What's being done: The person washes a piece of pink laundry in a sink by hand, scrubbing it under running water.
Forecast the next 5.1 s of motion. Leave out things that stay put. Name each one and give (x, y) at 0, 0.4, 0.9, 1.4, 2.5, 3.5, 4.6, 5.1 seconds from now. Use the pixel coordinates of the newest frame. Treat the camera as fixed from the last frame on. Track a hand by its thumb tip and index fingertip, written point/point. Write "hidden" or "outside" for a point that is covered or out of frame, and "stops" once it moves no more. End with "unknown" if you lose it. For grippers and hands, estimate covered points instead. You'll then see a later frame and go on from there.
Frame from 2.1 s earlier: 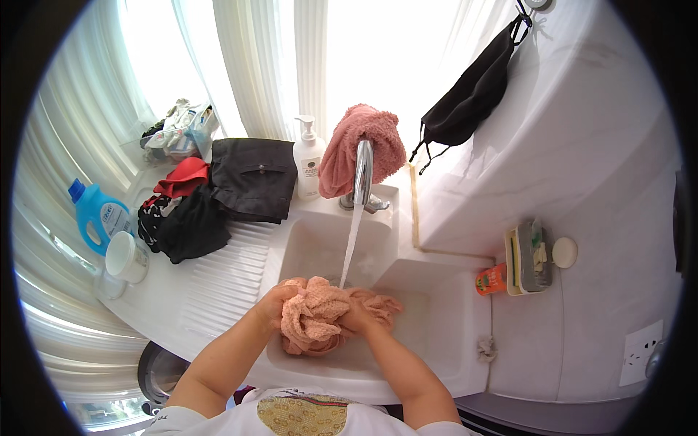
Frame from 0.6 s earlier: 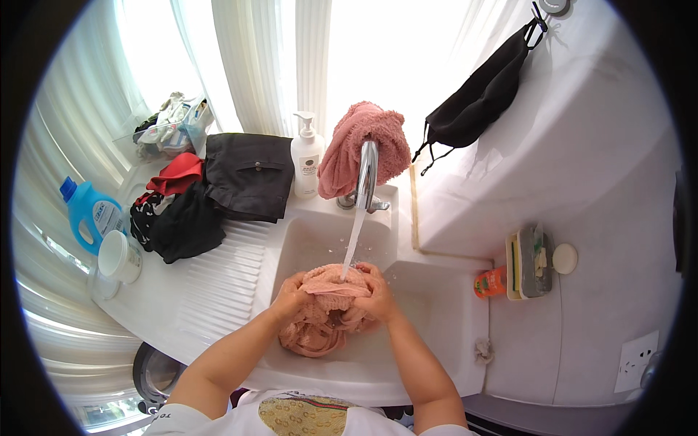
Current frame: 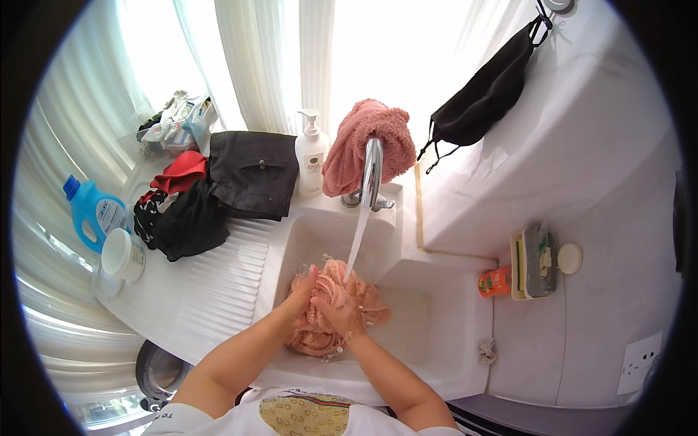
peach-pink towel: (325, 307) (327, 316) (322, 313) (330, 308) (322, 308) (325, 315) (342, 302) (328, 308)
left hand: (313, 267)/(331, 277) (326, 283)/(331, 287) (312, 263)/(325, 275) (313, 301)/(301, 286) (314, 282)/(328, 273) (332, 286)/(333, 283) (329, 283)/(347, 297) (329, 266)/(330, 249)
right hand: (318, 298)/(345, 272) (331, 291)/(338, 291) (333, 325)/(351, 272) (364, 284)/(363, 278) (353, 278)/(334, 278) (342, 287)/(343, 291) (382, 266)/(380, 253) (333, 283)/(347, 261)

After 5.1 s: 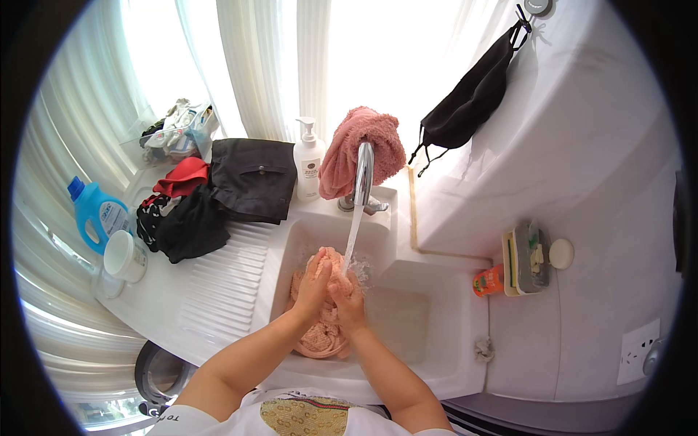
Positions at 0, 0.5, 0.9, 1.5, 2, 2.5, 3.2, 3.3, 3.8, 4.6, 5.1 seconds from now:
peach-pink towel: (325, 308) (325, 314) (335, 318) (338, 320) (340, 322) (333, 315) (331, 311) (330, 310) (327, 316) (332, 321) (334, 320)
left hand: (326, 266)/(327, 251) (332, 273)/(335, 276) (337, 296)/(325, 273) (334, 312)/(336, 293) (331, 312)/(332, 293) (326, 301)/(328, 280) (311, 267)/(323, 264) (308, 265)/(324, 264) (322, 282)/(325, 288) (330, 276)/(330, 255) (327, 275)/(318, 260)
right hand: (330, 284)/(343, 263) (341, 281)/(340, 276) (372, 302)/(382, 293) (372, 237)/(384, 219) (354, 302)/(356, 277) (336, 298)/(343, 277) (340, 295)/(347, 283) (338, 298)/(347, 281) (327, 297)/(337, 285) (363, 240)/(371, 228) (352, 264)/(361, 250)

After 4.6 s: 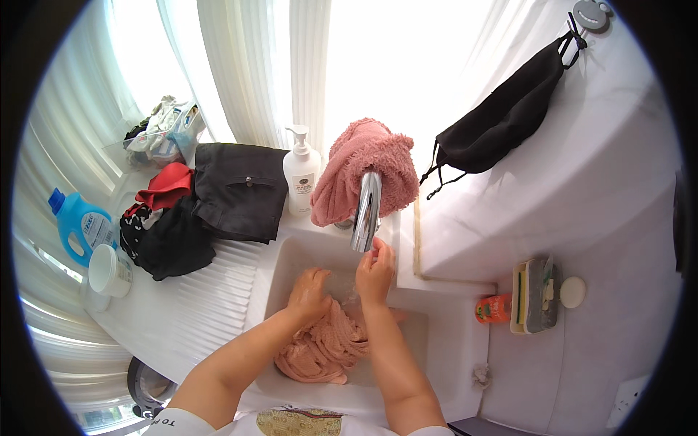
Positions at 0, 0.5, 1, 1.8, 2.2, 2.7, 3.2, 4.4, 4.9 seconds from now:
peach-pink towel: (327, 342) (329, 338) (327, 330) (329, 333) (323, 336) (324, 341) (329, 341) (328, 331) (315, 327)
left hand: (327, 295)/(328, 272) (324, 291)/(314, 274) (318, 279)/(308, 279) (309, 278)/(311, 280) (313, 292)/(334, 299) (310, 306)/(320, 306) (323, 336)/(303, 325) (329, 308)/(321, 288) (290, 286)/(319, 286)
right hand: (364, 257)/(374, 244) (351, 280)/(362, 266) (336, 304)/(341, 285) (330, 307)/(331, 288) (308, 334)/(330, 306) (310, 326)/(320, 307) (358, 340)/(357, 318) (342, 306)/(348, 282) (310, 334)/(331, 295)

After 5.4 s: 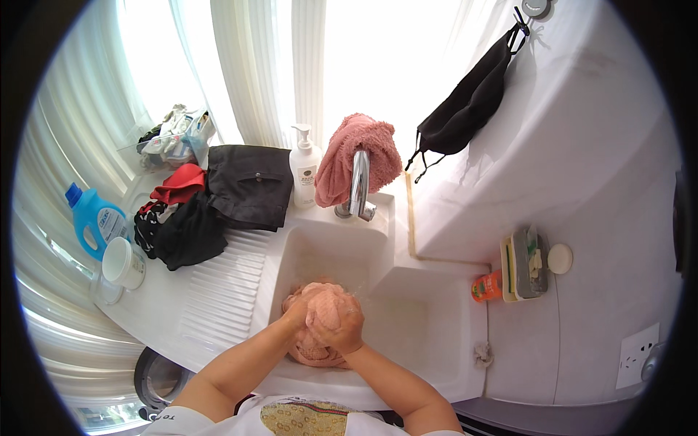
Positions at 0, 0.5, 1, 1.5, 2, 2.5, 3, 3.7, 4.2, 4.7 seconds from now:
peach-pink towel: (320, 322) (338, 321) (332, 324) (330, 321) (322, 321) (327, 323) (335, 321) (340, 320) (381, 315) (328, 313)
left hand: (323, 290)/(333, 291) (336, 299)/(322, 293) (347, 320)/(351, 295) (332, 292)/(341, 284) (319, 285)/(341, 287) (337, 301)/(335, 300) (328, 345)/(328, 303) (309, 332)/(326, 286) (347, 310)/(349, 294) (316, 285)/(312, 256)
right hand: (315, 314)/(330, 294) (362, 319)/(383, 296) (367, 339)/(369, 304) (351, 320)/(356, 296) (300, 328)/(316, 300) (341, 305)/(347, 294) (340, 345)/(343, 306) (362, 331)/(361, 323) (440, 326)/(431, 300) (344, 313)/(351, 290)

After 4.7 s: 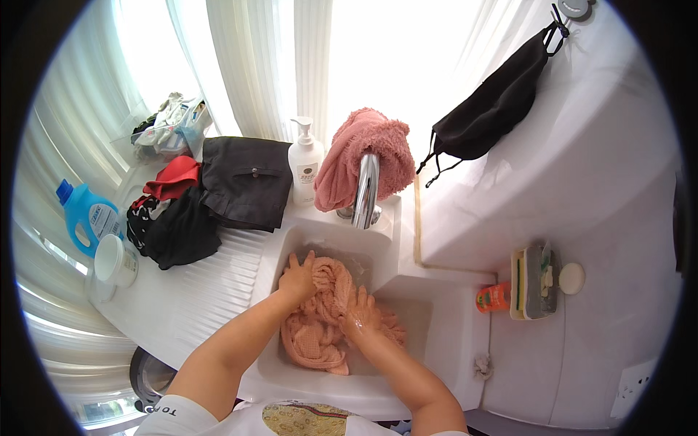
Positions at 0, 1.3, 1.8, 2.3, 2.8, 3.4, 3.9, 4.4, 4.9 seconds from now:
peach-pink towel: (325, 316) (328, 326) (334, 326) (343, 335) (337, 323) (334, 310) (345, 327) (339, 313) (347, 317)
left hand: (313, 287)/(310, 256) (321, 287)/(338, 289) (345, 292)/(341, 281) (328, 327)/(319, 300) (327, 318)/(318, 289) (308, 284)/(318, 273) (321, 283)/(343, 297) (331, 276)/(322, 264) (326, 325)/(319, 296)
right hand: (341, 317)/(349, 293) (318, 313)/(330, 295) (356, 315)/(369, 299) (349, 320)/(344, 294) (338, 300)/(334, 275) (340, 298)/(342, 282) (312, 326)/(322, 310) (342, 302)/(357, 291) (333, 298)/(329, 268)

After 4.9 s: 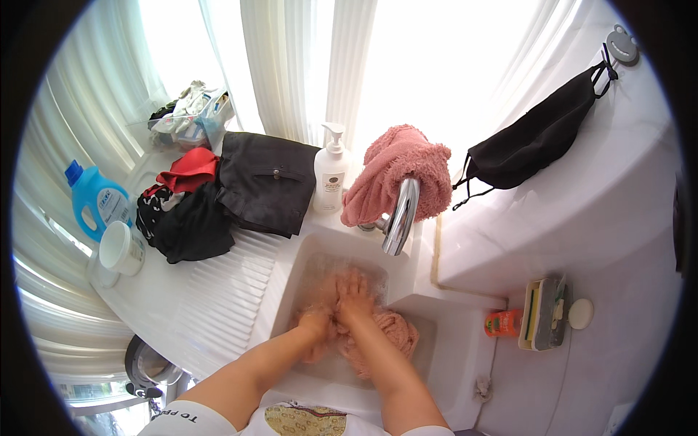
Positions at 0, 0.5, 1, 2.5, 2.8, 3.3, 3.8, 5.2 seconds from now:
peach-pink towel: (354, 327) (356, 325) (359, 339) (361, 329) (352, 321) (365, 337) (358, 339) (358, 342)
left hand: (332, 333)/(328, 303) (309, 271)/(335, 277) (337, 293)/(351, 302) (328, 294)/(331, 283) (313, 272)/(327, 274) (318, 280)/(345, 298) (326, 295)/(332, 309) (336, 331)/(349, 301)
right hand: (342, 306)/(342, 276) (342, 329)/(345, 305) (324, 335)/(344, 312) (351, 295)/(358, 283) (350, 302)/(354, 286) (313, 329)/(327, 313) (332, 306)/(338, 301) (382, 337)/(381, 321)

